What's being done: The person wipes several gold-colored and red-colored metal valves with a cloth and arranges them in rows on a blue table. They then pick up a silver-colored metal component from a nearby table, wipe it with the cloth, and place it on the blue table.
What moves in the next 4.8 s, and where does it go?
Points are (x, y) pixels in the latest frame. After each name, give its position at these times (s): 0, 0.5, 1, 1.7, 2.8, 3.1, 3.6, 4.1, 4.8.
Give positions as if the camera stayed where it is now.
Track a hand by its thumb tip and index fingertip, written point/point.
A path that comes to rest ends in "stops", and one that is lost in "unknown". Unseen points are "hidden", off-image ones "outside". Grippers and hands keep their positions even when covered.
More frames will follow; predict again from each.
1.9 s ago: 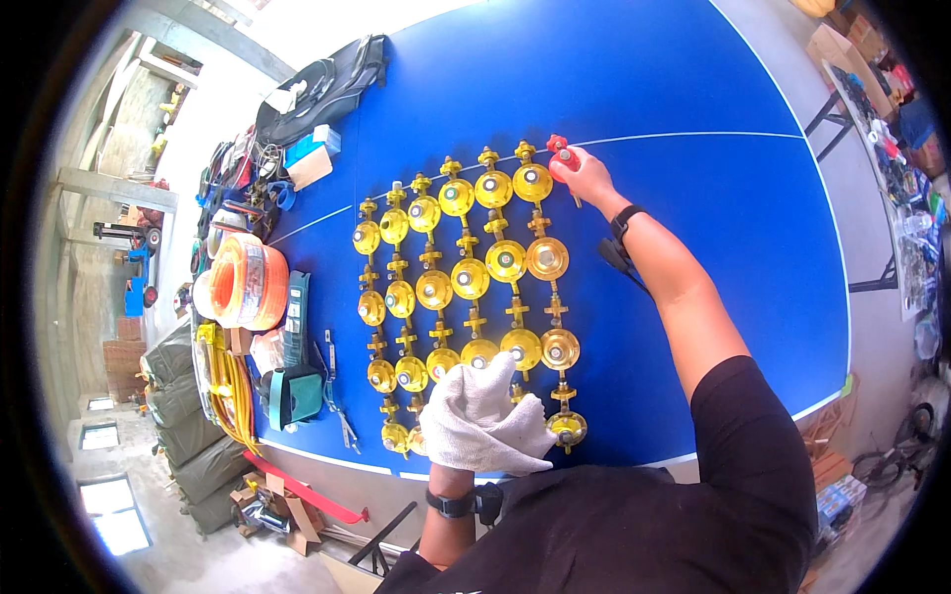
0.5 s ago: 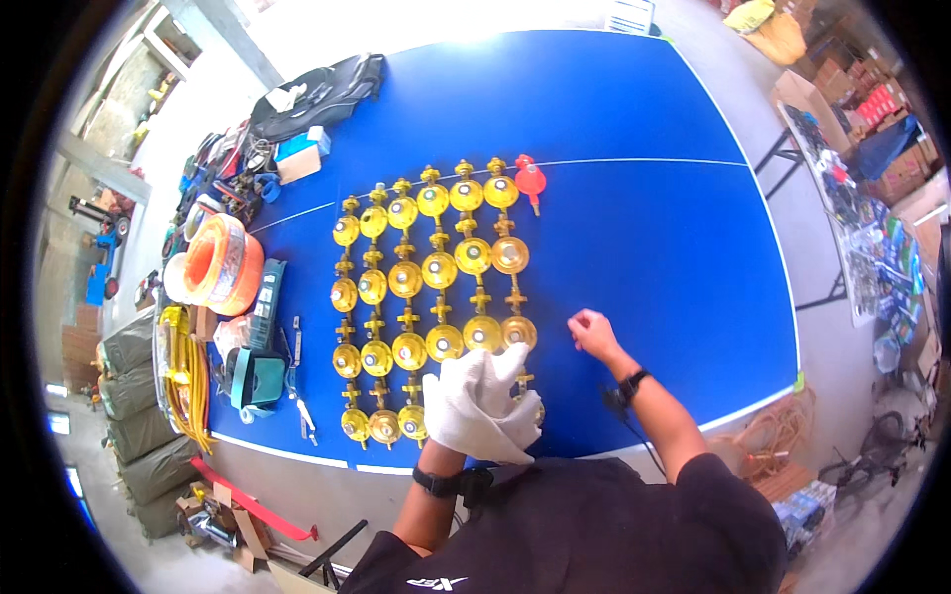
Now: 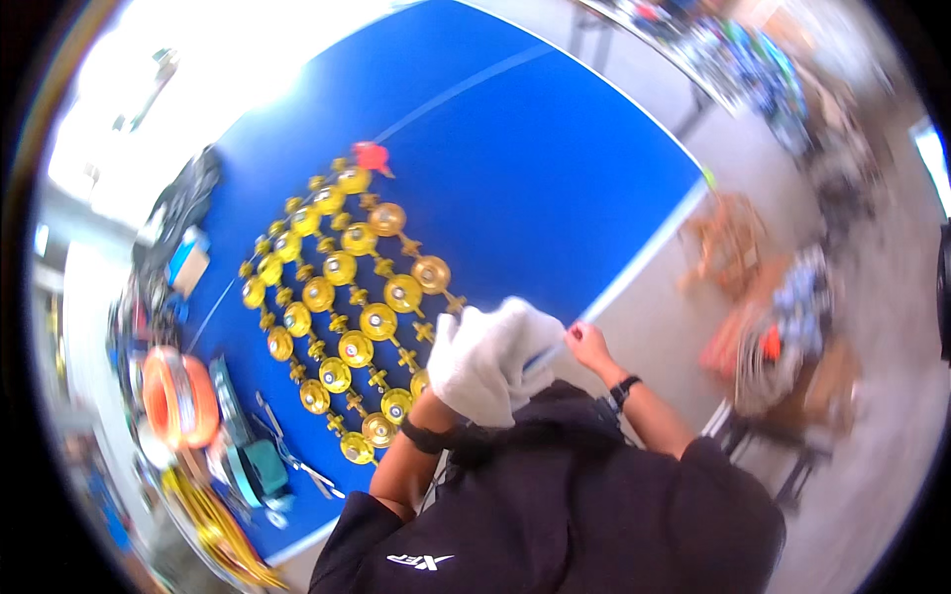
white cloth: (490, 361) (560, 436) (625, 501) outside outside outside (554, 566) (554, 491) (643, 428)
orange-red valve: hidden (676, 558) (676, 558) (676, 560) outside outside outside (614, 568) (730, 439)
left hand: (533, 365)/(532, 331) (557, 446)/(566, 422) (618, 510)/(629, 493) outside/(552, 583) outside outside/(604, 591) (590, 570)/(615, 531) (596, 503)/(613, 473) (687, 425)/(695, 389)
right hand: (566, 335)/(571, 337) (580, 498)/(575, 504) (600, 543)/(597, 543) (675, 535)/(672, 533) outside outside (589, 575)/(611, 556) (591, 533)/(566, 522) (694, 431)/(706, 425)

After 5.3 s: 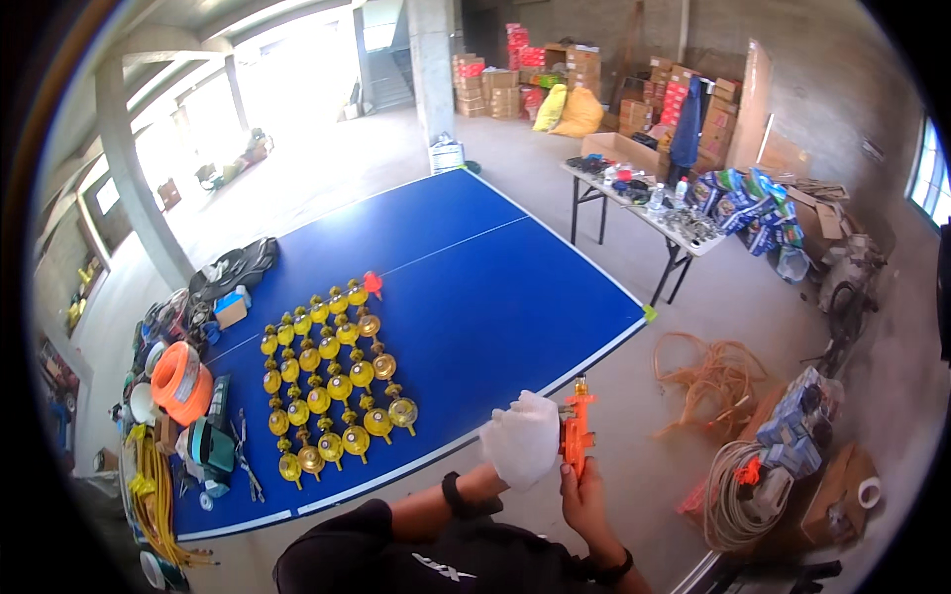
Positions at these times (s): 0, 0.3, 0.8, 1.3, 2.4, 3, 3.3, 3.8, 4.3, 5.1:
white cloth: (522, 440) (495, 441) (450, 399) (427, 384) (390, 375) (343, 383) (332, 394) (337, 392) (339, 405) (335, 385)
orange-red valve: (575, 435) (536, 411) (491, 375) (464, 364) (389, 334) (393, 321) (393, 314) stops
left hand: (553, 449)/(554, 419) (542, 439)/(547, 407) (459, 419)/(456, 395) (452, 385)/(454, 352) (406, 360)/(408, 348) (360, 392)/(356, 354) (339, 397)/(341, 371) (348, 400)/(344, 363) (351, 402)/(351, 377) (350, 391)/(351, 363)
right hand: (563, 466)/(570, 470) (550, 440)/(566, 437) (496, 402)/(516, 406) (463, 392)/(477, 395) (407, 348)/(410, 339) (399, 322)/(409, 322) (398, 317)/(406, 315) (394, 317)/(401, 313) (398, 318)/(405, 312) (424, 354)/(431, 341)

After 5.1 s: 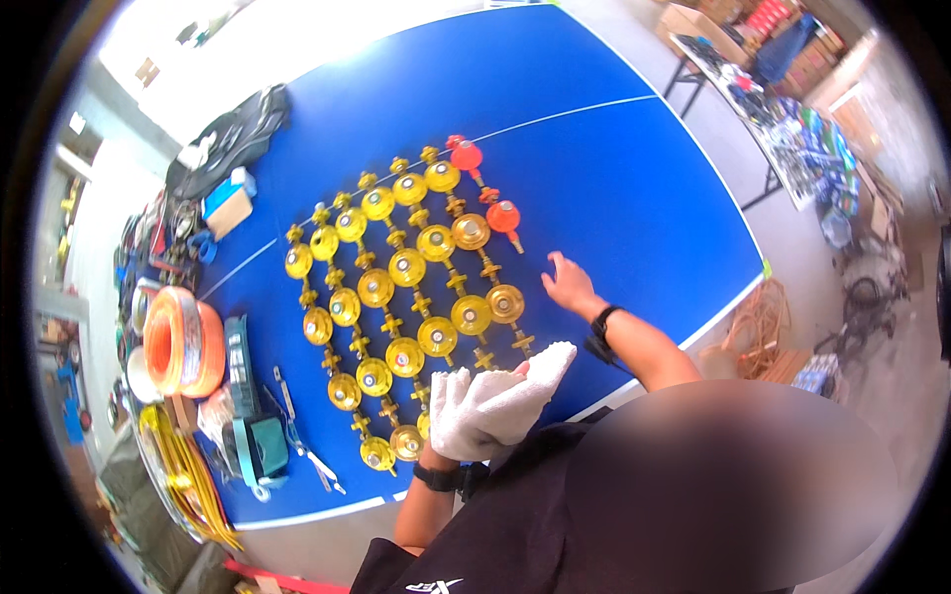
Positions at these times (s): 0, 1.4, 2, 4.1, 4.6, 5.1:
white cloth: (490, 405) (644, 568) (639, 572) (723, 449) (767, 439) (760, 431)
red valve: hidden outside outside (746, 487) (797, 460) (796, 438)
left hand: (515, 410)/(520, 372) (624, 582)/(627, 571) (626, 583)/(626, 572) (745, 423)/(758, 432) (778, 405)/(789, 416) (770, 445)/(794, 399)
right hand: (545, 275)/(553, 256) outside outside (726, 491)/(760, 485) (774, 463)/(812, 439) (772, 449)/(805, 420)

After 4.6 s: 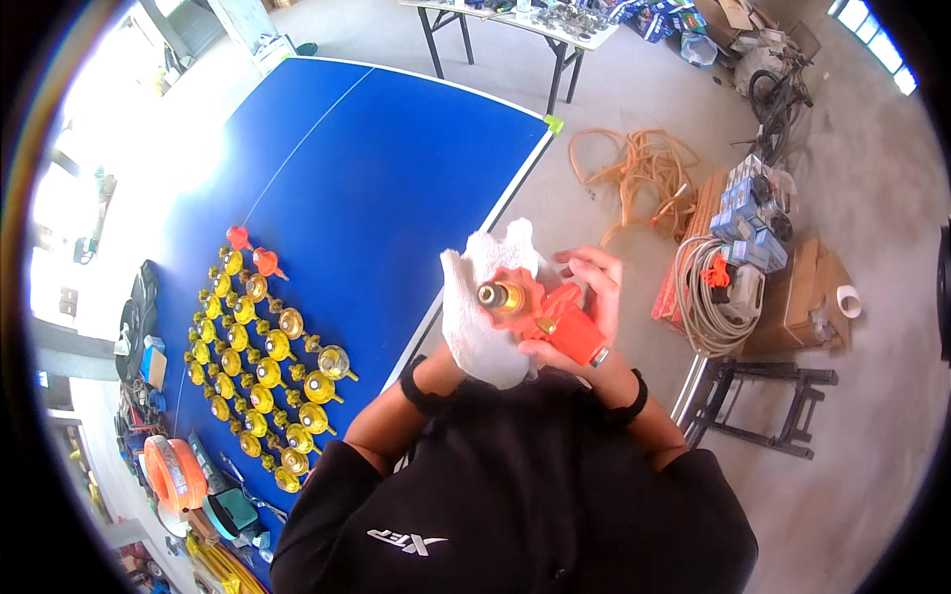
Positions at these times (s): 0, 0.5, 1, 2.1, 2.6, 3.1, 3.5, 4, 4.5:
white cloth: (478, 315) (423, 315) (393, 385) (291, 409) hidden hidden hidden hidden (375, 242)
red valve: (556, 318) (531, 285) (431, 351) (307, 389) (233, 338) (263, 260) (383, 157) (423, 129) (410, 162)
left hand: (447, 267)/(515, 263) (496, 319)/(463, 243) (425, 364)/(403, 343) (294, 371)/(289, 360) unknown
right hand: (513, 342)/(562, 271) (503, 323)/(527, 254) (440, 356)/(423, 323) (323, 409)/(313, 371) (251, 355)/(241, 316) (296, 302)/(272, 256) (381, 219)/(370, 175) (414, 192)/(407, 157) (395, 150)/(383, 154)

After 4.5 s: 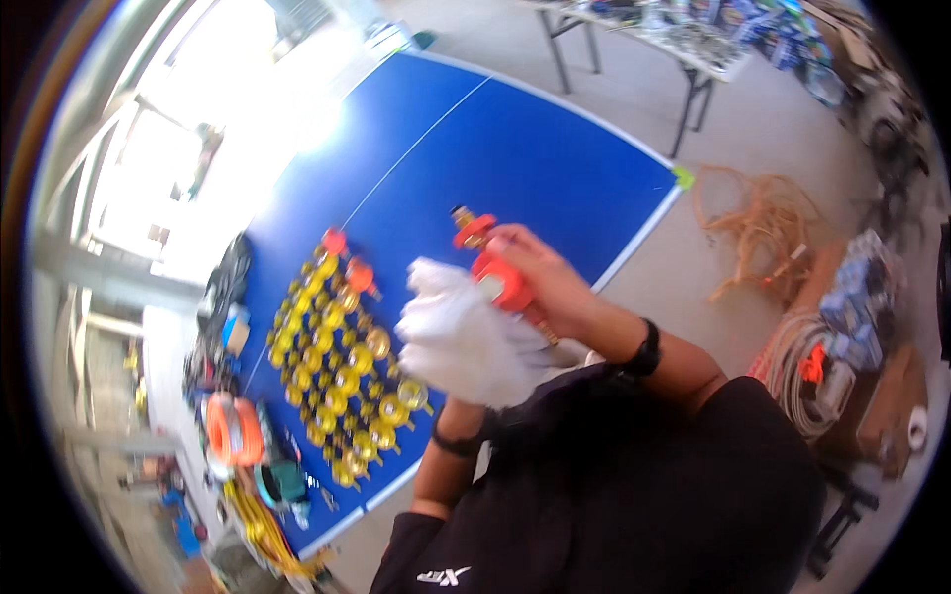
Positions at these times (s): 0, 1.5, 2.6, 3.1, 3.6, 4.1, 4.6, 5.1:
white cloth: (461, 339) (389, 433) (327, 453) (352, 441) (475, 531) outside outside outside
red valve: (502, 278) (366, 395) (391, 332) stops
left hand: (496, 313)/(478, 281) (398, 418)/(383, 405) (344, 443)/(327, 438) (371, 451)/(366, 432) (468, 536)/(483, 527) outside outside outside
right hand: (488, 247)/(477, 243) (371, 378)/(385, 360) (397, 333)/(405, 314) (529, 348)/(538, 354) (619, 521)/(615, 520) outside outside outside/(612, 592)

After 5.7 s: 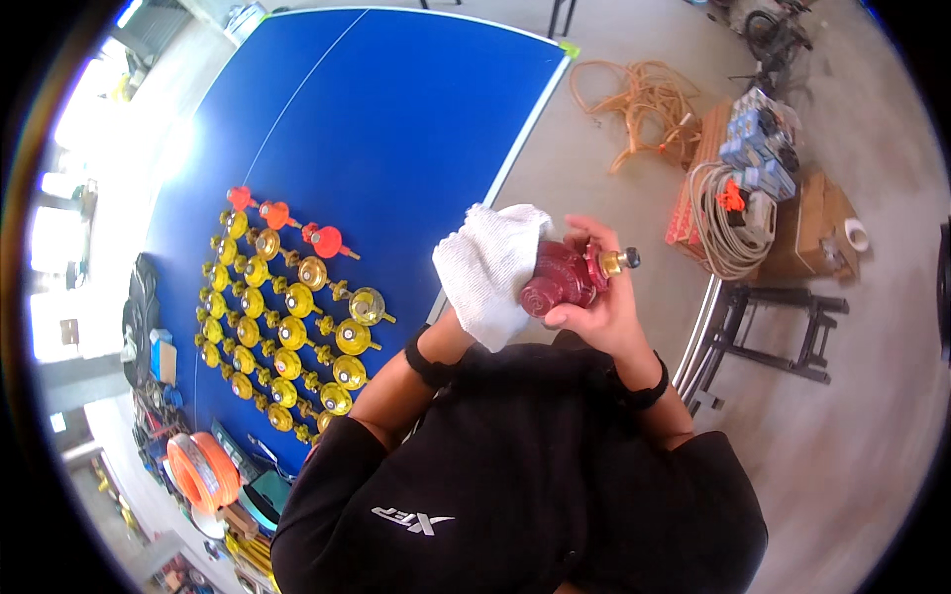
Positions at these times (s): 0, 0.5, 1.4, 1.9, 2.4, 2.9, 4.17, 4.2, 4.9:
white cloth: (489, 272) (567, 165) (568, 127) (479, 159) (386, 238) (342, 276) (408, 156) (412, 168) (432, 217)
dark red valve: (565, 276) (649, 168) (665, 84) (570, 86) (276, 260) (267, 260) (406, 42) (403, 48) (425, 122)
left hand: (554, 297)/(552, 255) (635, 167)/(612, 133) (619, 129)/(606, 115) (518, 178)/(505, 154) (405, 232)/(398, 197) (347, 245)/(337, 206) (409, 123)/(387, 117) (409, 132)/(387, 126) (433, 188)/(415, 181)
right hand: (538, 315)/(575, 230) (632, 189)/(657, 152) (674, 80)/(648, 50) (589, 130)/(588, 19) (320, 288)/(289, 193) (299, 297)/(275, 222) (390, 24)/(368, 48) (390, 28)/(364, 54) (430, 142)/(405, 147)

